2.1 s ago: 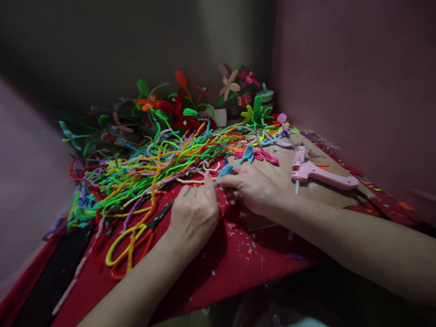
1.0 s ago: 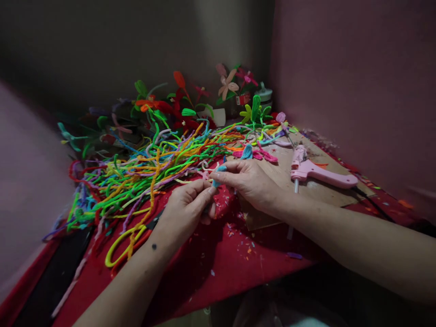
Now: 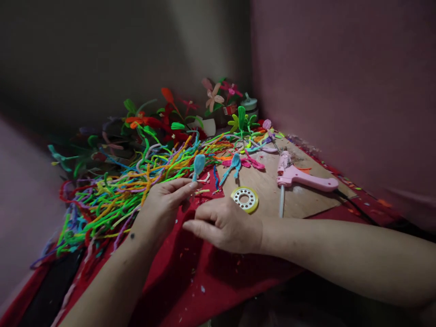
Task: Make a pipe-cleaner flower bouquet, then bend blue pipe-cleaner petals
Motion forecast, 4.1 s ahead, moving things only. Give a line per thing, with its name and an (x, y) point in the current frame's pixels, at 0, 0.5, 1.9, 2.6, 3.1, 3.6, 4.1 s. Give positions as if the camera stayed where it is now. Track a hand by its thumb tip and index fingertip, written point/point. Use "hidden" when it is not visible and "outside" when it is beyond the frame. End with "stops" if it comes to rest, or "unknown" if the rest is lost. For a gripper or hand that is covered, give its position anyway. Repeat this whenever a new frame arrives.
blue pipe-cleaner petal: (198, 167) (232, 167) stops
light blue pipe cleaner: hidden hidden (168, 155) (185, 131) (197, 129) (183, 174) (178, 176)
left hand: (199, 185)/(198, 191) (227, 164)/(224, 166) (163, 188)/(170, 185) (163, 191)/(172, 187) (163, 179)/(168, 175) (170, 176)/(178, 182) (162, 174)/(173, 175)
right hand: (186, 224)/(208, 232) (182, 239)/(203, 239) (183, 144)/(182, 150) (200, 112)/(201, 114) (195, 125)/(191, 126) (194, 158)/(195, 159) (198, 171)/(201, 171)

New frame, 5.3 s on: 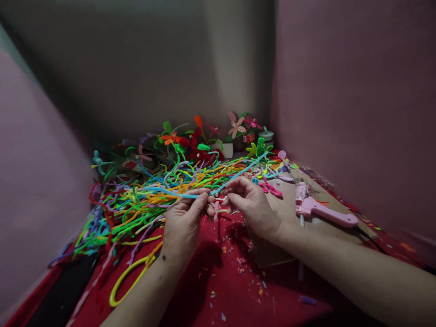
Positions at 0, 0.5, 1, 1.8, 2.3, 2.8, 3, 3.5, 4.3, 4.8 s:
light blue pipe cleaner: (213, 193) (223, 188) (220, 201) (205, 193) (206, 191) (209, 194) (204, 195) (212, 199) (218, 199) (212, 210)
left hand: (210, 194)/(210, 192) (220, 200)/(221, 202) (219, 203)/(218, 203) (221, 205)/(220, 200) (223, 205)/(225, 204) (217, 202)/(214, 210) (213, 197)/(205, 207) (219, 203)/(214, 206) (217, 207)/(225, 208) (220, 219)/(212, 230)
right hand: (227, 196)/(225, 189) (226, 189)/(224, 197) (217, 197)/(221, 211) (220, 205)/(215, 222) (217, 212)/(217, 221) (214, 212)/(219, 222) (215, 216)/(221, 224) (217, 213)/(218, 221) (223, 211)/(225, 217) (224, 222)/(227, 232)

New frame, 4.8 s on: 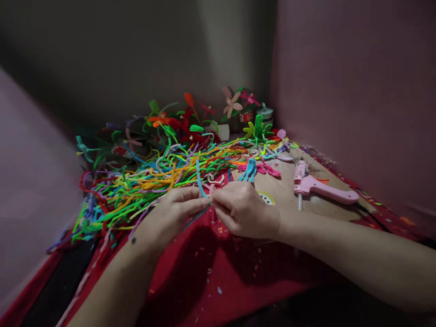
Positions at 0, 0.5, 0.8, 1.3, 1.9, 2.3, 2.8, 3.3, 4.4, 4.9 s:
light blue pipe cleaner: (204, 193) (196, 198) (205, 192) (208, 191) (207, 189) (208, 188) (206, 189) (212, 199) (216, 207) (218, 198)
left hand: (212, 201)/(204, 212) (205, 198)/(208, 193) (208, 199)/(209, 205) (208, 193)/(205, 198) (205, 190)/(202, 196) (208, 190)/(205, 197) (206, 191)/(202, 193) (210, 196)/(208, 195) (215, 198)/(210, 196) (222, 201)/(216, 202)
right hand: (216, 204)/(220, 213) (213, 194)/(216, 205) (215, 204)/(219, 215) (211, 199)/(211, 209) (219, 208)/(209, 208) (218, 206)/(213, 202) (217, 201)/(212, 201) (213, 192)/(208, 190) (212, 201)/(222, 207) (215, 191)/(219, 196)

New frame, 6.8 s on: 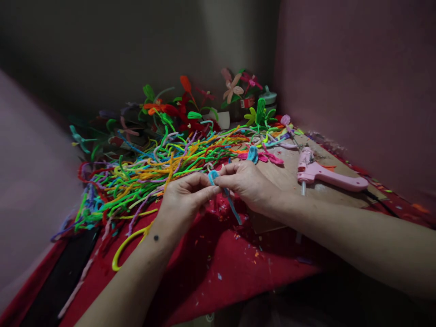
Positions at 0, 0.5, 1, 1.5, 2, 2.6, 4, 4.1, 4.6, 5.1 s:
light blue pipe cleaner: (217, 181) (217, 180) (220, 175) (219, 177) (220, 179) (212, 169) (207, 172) (209, 171) (213, 167) (210, 172)
left hand: (223, 188)/(213, 195) (218, 182)/(212, 184) (221, 183)/(215, 183) (219, 182)/(217, 184) (219, 183)/(219, 187) (212, 180)/(210, 183) (210, 186)/(207, 185) (212, 184)/(208, 183) (214, 181)/(210, 174) (216, 180)/(212, 182)
right hand: (216, 183)/(222, 188) (214, 182)/(221, 186) (217, 177)/(224, 179) (215, 174)/(220, 177) (217, 171)/(217, 176) (212, 184)/(213, 188) (214, 180)/(217, 191) (214, 178)/(215, 185) (214, 176)/(216, 180) (210, 169)/(215, 172)

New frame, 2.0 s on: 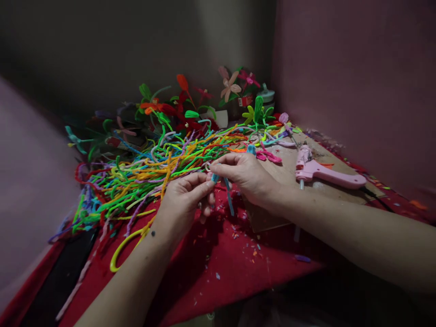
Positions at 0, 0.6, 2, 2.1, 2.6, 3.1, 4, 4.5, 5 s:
light blue pipe cleaner: (217, 178) (210, 169) (205, 171) (207, 170) (210, 167) (208, 171) (214, 175) (214, 177) (212, 172)
left hand: (217, 182)/(217, 186) (209, 179)/(208, 182) (207, 185)/(204, 185) (210, 183)/(205, 182) (211, 180)/(208, 174) (213, 179)/(209, 181) (204, 186)/(202, 191) (198, 185)/(197, 193) (215, 185)/(216, 186)
right hand: (214, 171)/(215, 176) (210, 183)/(211, 188) (211, 180)/(215, 190) (211, 177)/(213, 184) (211, 175)/(213, 179) (206, 168)/(212, 171) (210, 170)/(216, 176) (209, 171)/(216, 176) (205, 178)/(212, 183)

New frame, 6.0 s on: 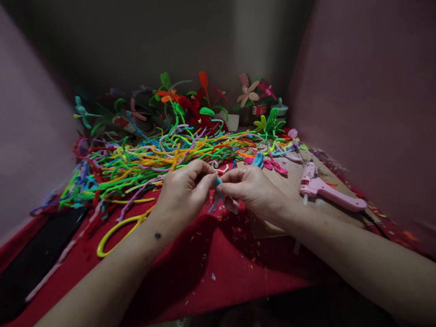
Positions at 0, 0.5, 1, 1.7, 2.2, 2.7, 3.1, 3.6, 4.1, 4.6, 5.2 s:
light blue pipe cleaner: (217, 185) (216, 183) (217, 184) (216, 182) (217, 190) (218, 193) (218, 194) (223, 174) (219, 178) (216, 183) (216, 186)
left hand: (215, 178)/(216, 182) (223, 178)/(217, 183) (222, 179)/(215, 191) (217, 174)/(211, 182) (221, 180)/(219, 186) (219, 180)/(219, 183) (219, 181)/(216, 187) (221, 188)/(217, 195) (221, 184)/(217, 191) (219, 191)/(216, 195) (216, 195)/(217, 195)
right hand: (220, 191)/(221, 197) (221, 187)/(224, 199) (225, 186)/(222, 193) (216, 192)/(222, 197) (221, 198)/(228, 204) (217, 196)/(227, 203) (218, 199)/(228, 203) (221, 181)/(233, 190) (221, 190)/(229, 196) (217, 196)/(225, 197) (217, 199)/(223, 197)

